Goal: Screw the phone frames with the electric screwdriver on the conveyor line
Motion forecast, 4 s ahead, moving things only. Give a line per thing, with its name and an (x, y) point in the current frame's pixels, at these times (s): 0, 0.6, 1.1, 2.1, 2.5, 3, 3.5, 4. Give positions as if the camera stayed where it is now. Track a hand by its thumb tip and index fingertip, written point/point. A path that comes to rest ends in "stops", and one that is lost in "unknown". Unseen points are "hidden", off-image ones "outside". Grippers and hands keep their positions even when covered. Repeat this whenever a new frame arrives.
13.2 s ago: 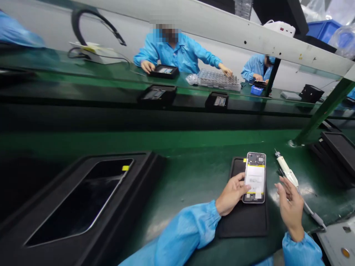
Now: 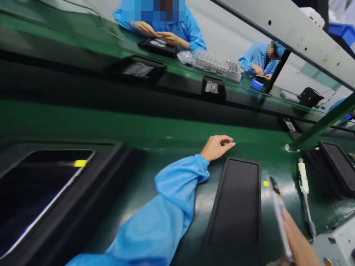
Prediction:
phone frame with white battery and yellow tab: (281, 216) (231, 198) stops
phone frame with white battery and yellow tab: (290, 126) (290, 126) (279, 123) (281, 192) stops
black foam tray: (291, 129) (291, 129) (281, 126) (279, 206) (282, 213) stops
left hand: (234, 143)/(233, 143) (229, 143)/(226, 143) (230, 143)/(223, 138) (231, 141)/(230, 139) (245, 148)/(245, 145) (268, 174)/(264, 179) (248, 141)/(246, 145) (257, 155)/(255, 157)
right hand: (267, 246)/(269, 225) (261, 164)/(262, 158) (278, 134)/(279, 130) (283, 222)/(276, 205) (286, 226)/(272, 197) (287, 216)/(276, 194) (284, 208)/(269, 194) (275, 196)/(262, 184)

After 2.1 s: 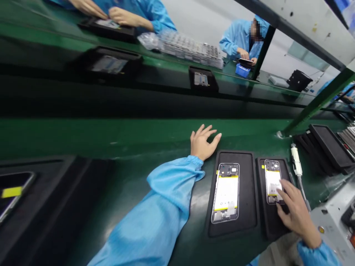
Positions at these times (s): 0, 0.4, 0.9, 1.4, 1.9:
black foam tray: (276, 197) (279, 205) stops
left hand: (221, 136)/(219, 133) (235, 142)/(235, 138) (263, 165)/(259, 171) (236, 134)/(236, 139) (248, 148)/(247, 150)
right hand: (281, 207)/(273, 193) (284, 209)/(269, 185) (284, 200)/(272, 182) (281, 194)/(266, 183) (271, 184)/(258, 174)

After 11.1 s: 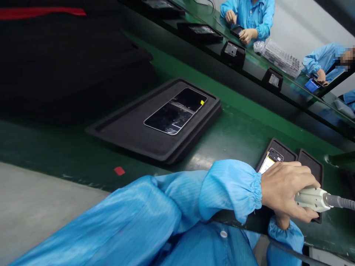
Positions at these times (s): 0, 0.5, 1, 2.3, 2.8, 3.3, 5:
phone frame with white battery and yellow tab: (270, 162) (270, 162) (270, 162) (270, 162) (267, 163) (184, 113) hidden
black foam tray: (277, 159) (277, 159) (277, 159) (280, 175) (265, 167) (172, 126) hidden
white electric screwdriver: (308, 198) (325, 207) (334, 211) (338, 210) stops

